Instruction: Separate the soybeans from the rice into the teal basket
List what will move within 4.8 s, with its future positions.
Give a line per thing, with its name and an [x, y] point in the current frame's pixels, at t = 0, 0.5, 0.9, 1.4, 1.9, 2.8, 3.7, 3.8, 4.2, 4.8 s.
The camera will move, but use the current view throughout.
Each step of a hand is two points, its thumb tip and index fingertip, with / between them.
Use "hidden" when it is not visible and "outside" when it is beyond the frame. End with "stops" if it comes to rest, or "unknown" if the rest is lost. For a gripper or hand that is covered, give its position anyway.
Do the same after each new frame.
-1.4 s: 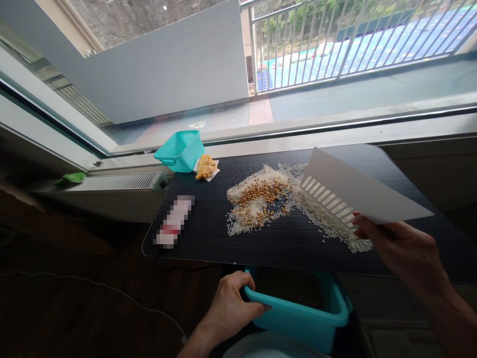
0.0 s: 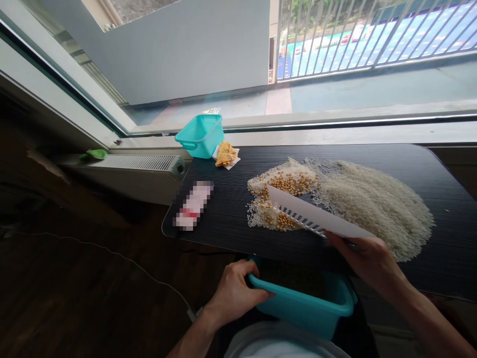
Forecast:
white slotted plastic scraper: [313, 215] [357, 220] [358, 236] [358, 228] [343, 228] [331, 227] [278, 230] [273, 230] [307, 242] [348, 222]
teal basket with dark green beans: [300, 295] [306, 297] [308, 299] [300, 294] [296, 292] [294, 290] [270, 281] [273, 282] [289, 290] [306, 300]
left hand: [264, 291]/[255, 286] [269, 293]/[258, 288] [270, 293]/[259, 288] [266, 291]/[254, 286] [262, 288]/[251, 285] [261, 289]/[250, 284] [244, 283]/[231, 280] [244, 284]/[230, 281] [256, 291]/[241, 286] [267, 298]/[255, 292]
right hand: [327, 232]/[322, 236] [368, 254]/[367, 256] [378, 268]/[370, 268] [374, 263]/[370, 262] [362, 261]/[361, 263] [347, 255]/[346, 260] unknown

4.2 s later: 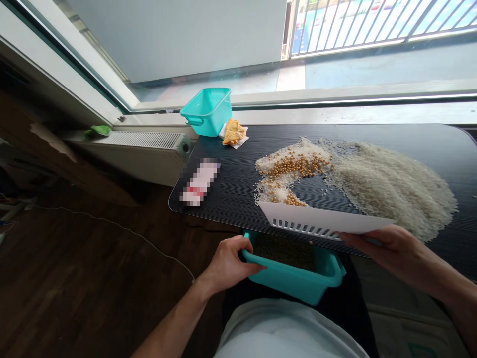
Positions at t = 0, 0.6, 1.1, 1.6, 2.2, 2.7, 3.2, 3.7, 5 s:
white slotted plastic scraper: [317, 222] [363, 204] [354, 205] [361, 210] [351, 207] [348, 212] [345, 217] [339, 220] [342, 228]
teal basket with dark green beans: [293, 266] [309, 275] [309, 274] [309, 273] [307, 273] [303, 270] stops
left hand: [261, 265]/[246, 260] [271, 272]/[260, 266] [270, 270]/[260, 265] [270, 270]/[260, 265] [269, 268]/[259, 263] [268, 267]/[256, 261] stops
right hand: [338, 234]/[333, 239] [376, 234]/[370, 232] [372, 233]/[366, 236] [378, 238]/[371, 240] [376, 236]/[366, 238] [373, 241]/[363, 241] [374, 248]/[362, 247] [366, 249]/[354, 249] [371, 257]/[359, 251]

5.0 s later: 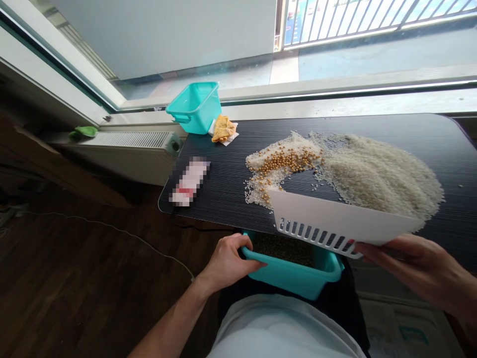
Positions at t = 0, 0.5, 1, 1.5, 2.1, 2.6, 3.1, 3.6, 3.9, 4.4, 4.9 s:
white slotted plastic scraper: [332, 223] [345, 210] [332, 192] [336, 207] [345, 211] [351, 220] [378, 245] [347, 217] [337, 220] [294, 200] [330, 225]
teal basket with dark green beans: [292, 264] [292, 264] [292, 264] [292, 263] [294, 264] [299, 266] [300, 268] [295, 265] [292, 263] [283, 258] [288, 260]
right hand: [359, 251]/[349, 245] [357, 241]/[351, 236] [342, 217]/[340, 218] [359, 238]/[351, 238] [366, 245]/[359, 243] [382, 257]/[371, 250] [402, 274]/[395, 269] [371, 252]/[364, 247] [363, 250]/[352, 243] [311, 216]/[309, 222] [354, 247]/[346, 243]

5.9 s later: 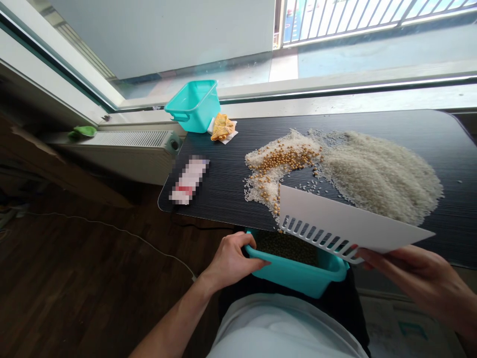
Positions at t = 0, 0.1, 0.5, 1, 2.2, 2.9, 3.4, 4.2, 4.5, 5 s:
white slotted plastic scraper: [338, 223] [333, 225] [346, 211] [380, 188] [336, 203] [344, 199] [327, 193] [330, 209] [319, 204] [326, 219]
right hand: [365, 259]/[354, 253] [356, 259]/[347, 253] [355, 245]/[352, 240] [386, 223]/[382, 222] [355, 231]/[350, 231] [363, 232]/[357, 230] [346, 221]/[340, 219] [353, 236]/[345, 233] [342, 228]/[334, 227] [347, 242]/[339, 239]

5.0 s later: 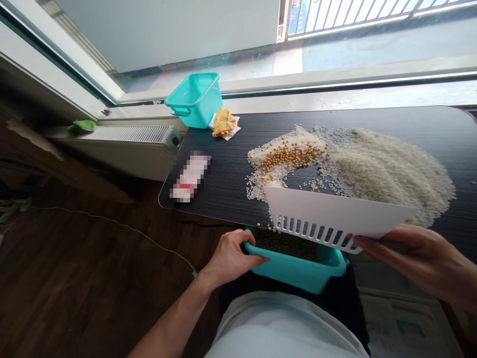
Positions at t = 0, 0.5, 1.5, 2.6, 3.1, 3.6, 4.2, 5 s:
white slotted plastic scraper: [330, 219] [315, 219] [355, 219] [391, 180] [339, 183] [342, 190] [343, 202] [315, 204]
teal basket with dark green beans: [294, 260] [286, 256] [298, 264] [297, 262] [300, 263] [299, 263] [296, 262] [284, 255]
left hand: [263, 256]/[249, 254] [257, 255]/[244, 253] [263, 261]/[251, 257] [261, 260]/[251, 255] [262, 260]/[252, 255] [263, 259]/[252, 255] [262, 256]/[250, 253] [253, 253]/[241, 250]
right hand: [353, 244]/[343, 239] [338, 239]/[331, 239] [381, 255]/[367, 247] [392, 215]/[392, 216] [348, 207]/[348, 208] [360, 217]/[354, 217] [371, 233]/[359, 230] [329, 233]/[326, 233]

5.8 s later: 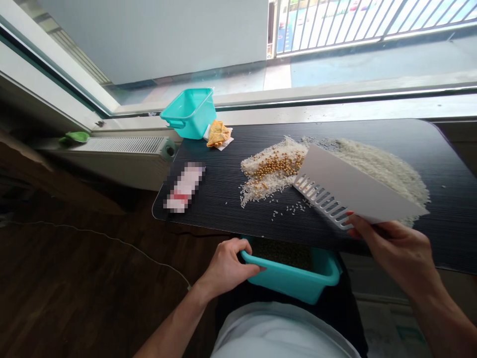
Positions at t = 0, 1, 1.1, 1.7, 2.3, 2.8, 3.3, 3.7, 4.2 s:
white slotted plastic scraper: [349, 189] [359, 187] [374, 186] [367, 195] [361, 191] [369, 201] [360, 207] [345, 211] hidden
teal basket with dark green beans: [290, 270] [296, 271] [296, 271] [295, 271] [293, 269] [291, 268] [290, 268] [274, 261] [267, 258]
left hand: [256, 266]/[246, 263] [260, 267]/[250, 264] [260, 267]/[250, 263] [260, 267]/[250, 263] [260, 264]/[250, 261] [259, 264]/[249, 261] [259, 263]/[247, 260] [248, 256]/[235, 256] [241, 255]/[228, 255]
right hand: [348, 216]/[348, 219] [362, 216]/[364, 217] [375, 218]/[375, 219] [372, 221]/[372, 222] [370, 220]/[371, 225] [377, 236]/[375, 232] [370, 243]/[368, 240] [356, 242]/[358, 242] unknown

